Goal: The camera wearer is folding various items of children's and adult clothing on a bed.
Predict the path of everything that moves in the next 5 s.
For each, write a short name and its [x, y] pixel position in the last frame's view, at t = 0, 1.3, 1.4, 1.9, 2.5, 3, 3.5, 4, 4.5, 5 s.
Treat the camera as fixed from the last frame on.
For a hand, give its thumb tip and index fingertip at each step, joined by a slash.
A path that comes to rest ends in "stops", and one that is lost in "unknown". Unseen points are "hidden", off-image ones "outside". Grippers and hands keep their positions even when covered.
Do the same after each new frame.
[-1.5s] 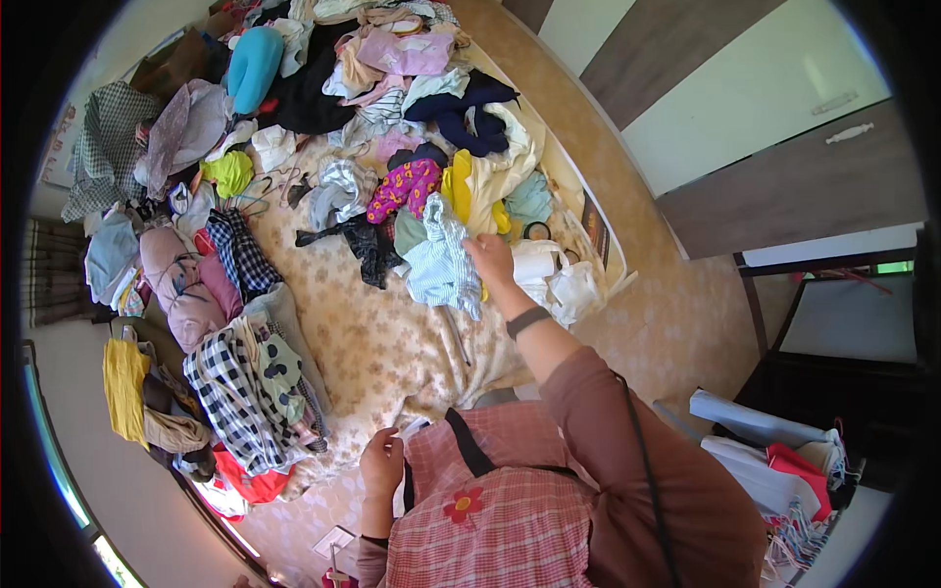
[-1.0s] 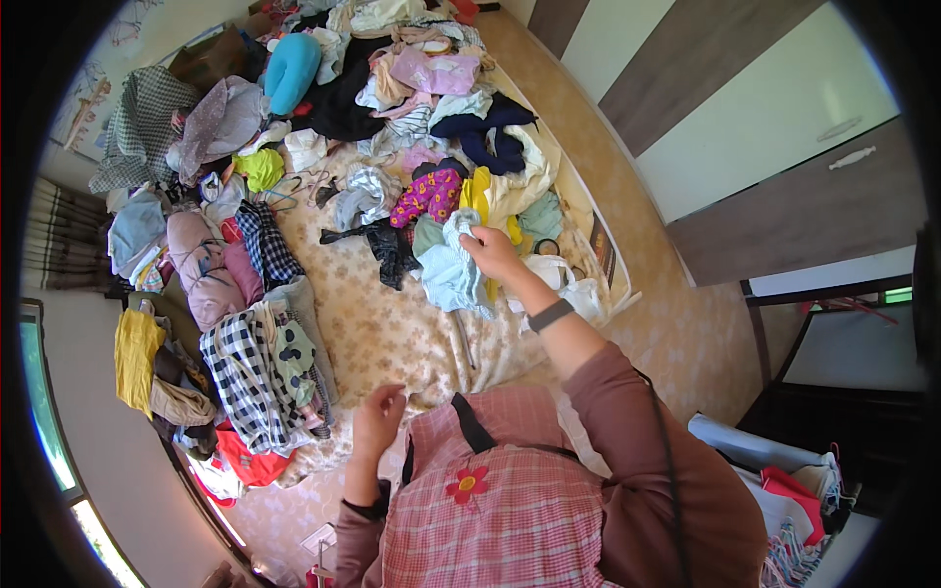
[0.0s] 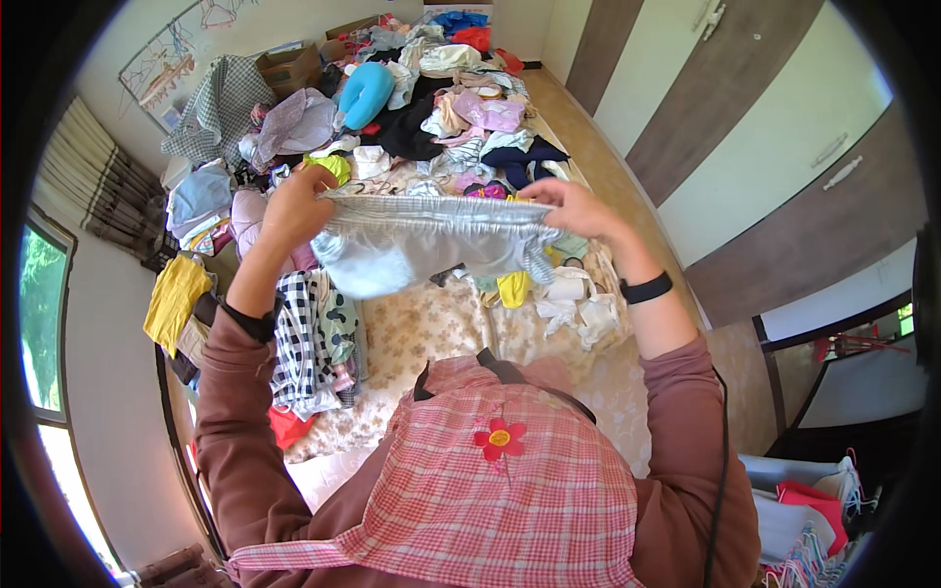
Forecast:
light blue striped pants: [434, 240] [462, 235] [452, 224] [408, 221] [406, 274] [393, 331] [236, 258] [283, 335] [276, 324] [276, 324]
cream long-sleeved shirt: [556, 172] [556, 172] [556, 172] [556, 172] [556, 172] [556, 172] [556, 172] [556, 172] [556, 172] [548, 202]
left hand: [326, 204]/[331, 186] [386, 200]/[393, 205] [403, 188]/[407, 192] [402, 198]/[391, 171] [394, 310]/[384, 239] [393, 321]/[380, 300] [209, 287]/[208, 275] [290, 389]/[291, 391] [320, 361]/[293, 349] [323, 365]/[294, 349]
right hand: [546, 223]/[525, 206] [534, 181]/[540, 190] [508, 172]/[509, 185] [458, 181]/[460, 127] [445, 286]/[429, 259] [449, 294]/[442, 271] [478, 292]/[473, 283] [485, 297]/[481, 292] [483, 309]/[480, 303] [517, 265]/[524, 261]

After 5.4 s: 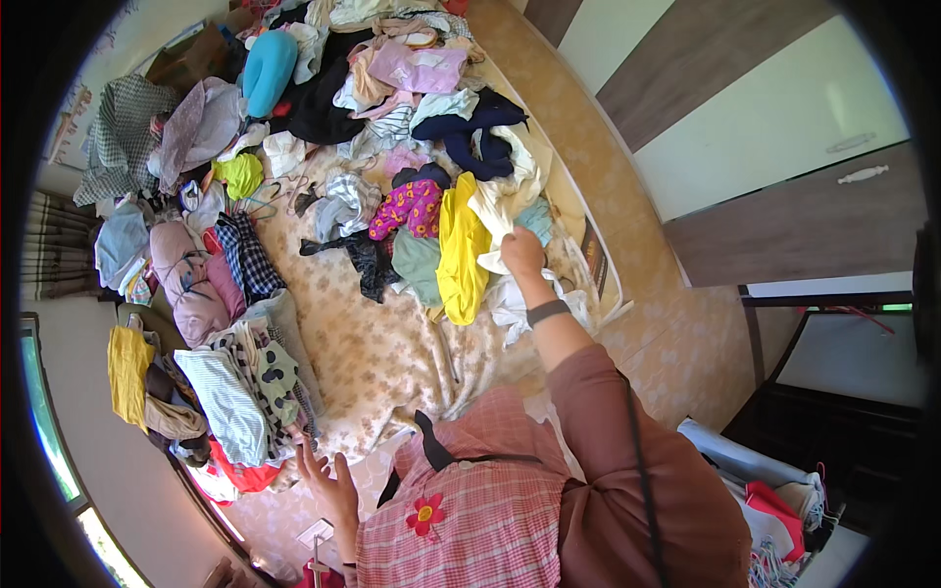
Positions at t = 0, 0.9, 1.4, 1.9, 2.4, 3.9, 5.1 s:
cream long-sleeved shirt: [506, 198] [389, 466] [315, 544] [315, 444] [265, 442] [305, 459] [277, 505]
left hand: [338, 456]/[305, 438] [323, 389]/[333, 351] [267, 427]/[279, 385] [236, 386]/[233, 363] [115, 408]/[120, 393] [141, 413]/[140, 386] [219, 444]/[199, 369]
right hand: [513, 236]/[514, 234] [584, 214]/[469, 183] [271, 493]/[228, 445] [292, 279]/[299, 227] [359, 225]/[363, 219] [488, 265]/[511, 229] [264, 409]/[117, 382]

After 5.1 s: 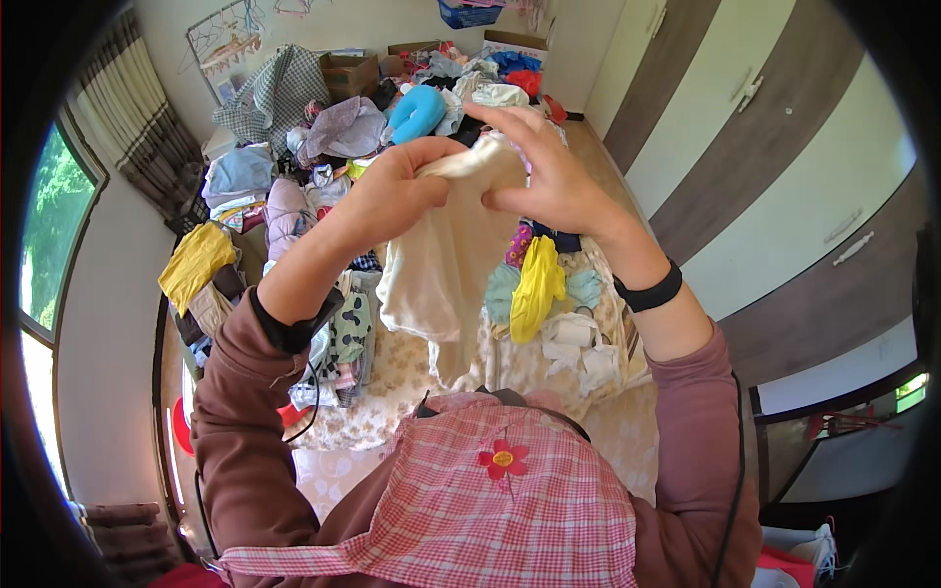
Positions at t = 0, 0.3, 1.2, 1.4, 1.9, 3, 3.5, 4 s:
cream long-sleeved shirt: [445, 250] [454, 256] [507, 227] [518, 233] [526, 234] [517, 224] [466, 208] [458, 252]
left hand: [440, 195]/[463, 158] [442, 199]/[457, 180] [399, 253]/[403, 224] [406, 278]/[427, 267] [471, 287]/[463, 266] [380, 201]/[380, 196] [348, 143]/[345, 133] [350, 223]/[346, 212]
right hand: [497, 181]/[482, 107] [492, 192]/[487, 187] [559, 137]/[548, 132] [559, 128]/[549, 125] [540, 141]/[533, 141] [602, 147]/[598, 147] [594, 150]/[590, 146] [535, 187]/[531, 174]

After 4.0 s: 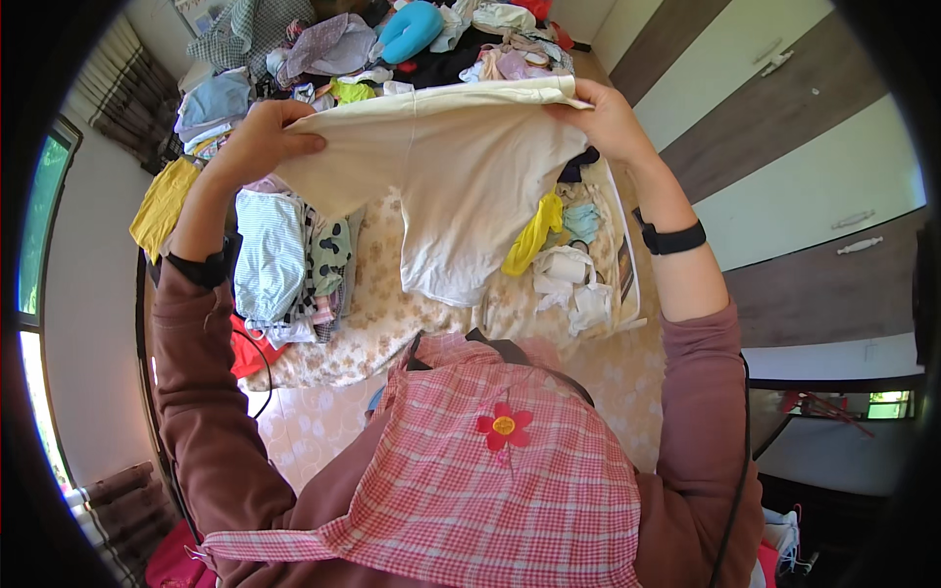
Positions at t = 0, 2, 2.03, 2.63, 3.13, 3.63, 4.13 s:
cream long-sleeved shirt: [448, 176] [417, 283] [417, 283] [421, 290] [418, 284] [344, 206] [231, 196]
left hand: [324, 145]/[320, 132] [356, 344]/[342, 331] [361, 352]/[347, 341] [407, 328]/[401, 340] [398, 312]/[396, 311] [269, 172]/[275, 180] [193, 237]/[191, 235]
right hand: [545, 110]/[541, 95] [470, 265]/[480, 255] [473, 279]/[486, 272] [461, 313]/[471, 323] [471, 301]/[475, 302] [399, 147]/[388, 143] [270, 223]/[271, 216]

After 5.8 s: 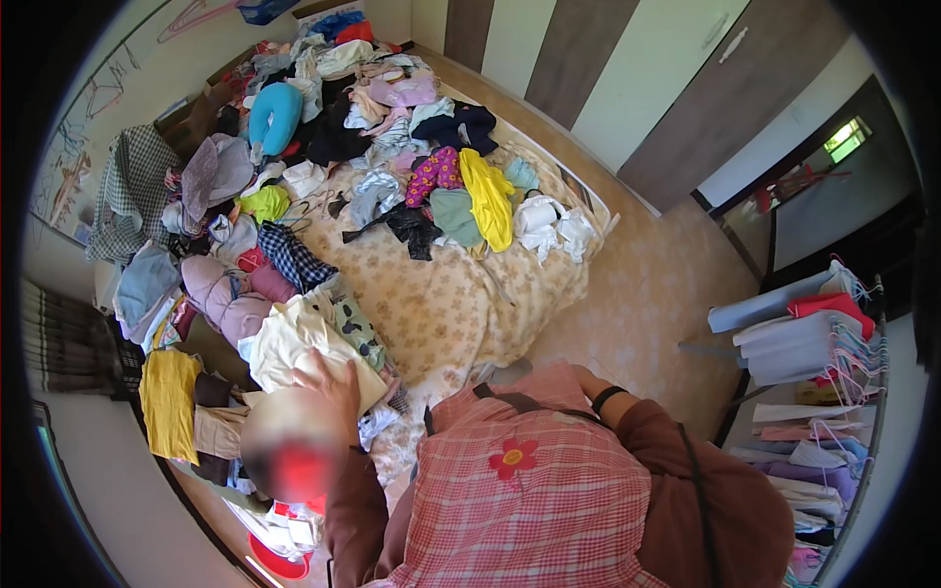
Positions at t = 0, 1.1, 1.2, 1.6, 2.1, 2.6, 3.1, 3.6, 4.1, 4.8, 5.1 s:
navy sweatshirt with heart-hands print: [460, 128] [461, 126] [461, 122] [471, 79] [487, 154] [405, 252] [386, 215] [426, 241] [413, 227] [433, 230] [451, 195]
left hand: [353, 366]/[313, 351] [476, 467]/[453, 462] [478, 465]/[455, 462] [459, 426]/[436, 420] [497, 125]/[436, 83] [355, 163]/[356, 155] [237, 264]/[238, 239] [259, 227]/[278, 220] [323, 239]/[323, 171] [269, 194]/[299, 209] [363, 159]/[376, 161]
right hand: [553, 381]/[554, 382] [481, 162]/[477, 161] [480, 154]/[478, 156] [490, 43]/[487, 48] [438, 38]/[425, 56] [415, 216]/[392, 181] [470, 70]/[445, 73] [498, 131]/[473, 138] [478, 183]/[468, 158] [472, 93]/[464, 105] [467, 78]/[452, 88]

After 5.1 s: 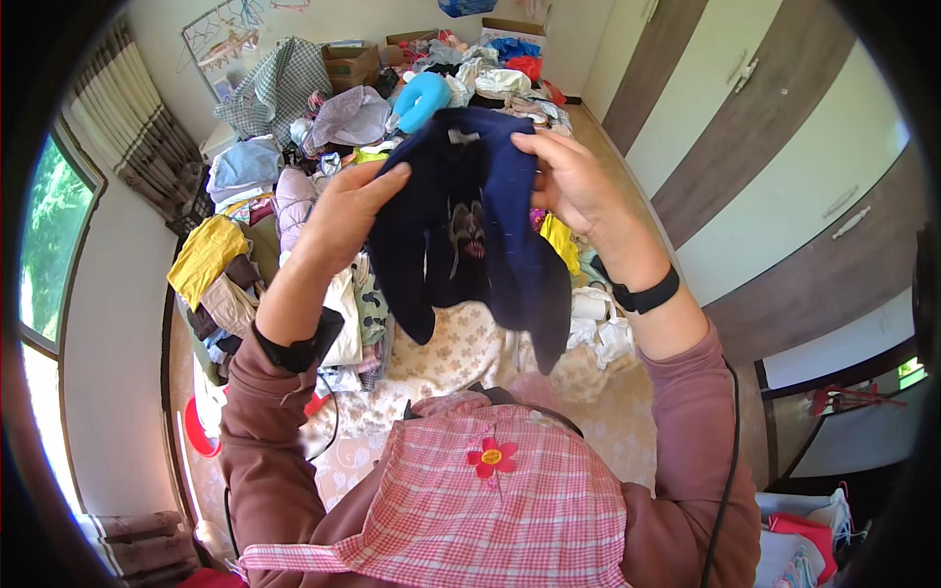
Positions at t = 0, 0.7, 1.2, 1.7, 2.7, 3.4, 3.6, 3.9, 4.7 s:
navy sweatshirt with heart-hands print: [468, 228] [460, 251] [496, 235] [492, 215] [418, 261] [331, 302] [322, 297] stops
left hand: [408, 166]/[424, 173] [434, 191]/[449, 166] [433, 297]/[444, 281] [359, 189]/[379, 174] [384, 381]/[388, 353] [311, 344]/[298, 344] [319, 320]/[296, 297] [366, 329]/[346, 302] [413, 396]/[399, 368]
right hand: [522, 138]/[511, 142] [492, 188]/[470, 159] [505, 173]/[517, 146] [562, 83]/[558, 38] [407, 77]/[414, 68] [531, 311]/[545, 296] [584, 394]/[593, 378] [584, 435]/[596, 416] [547, 346]/[545, 345]

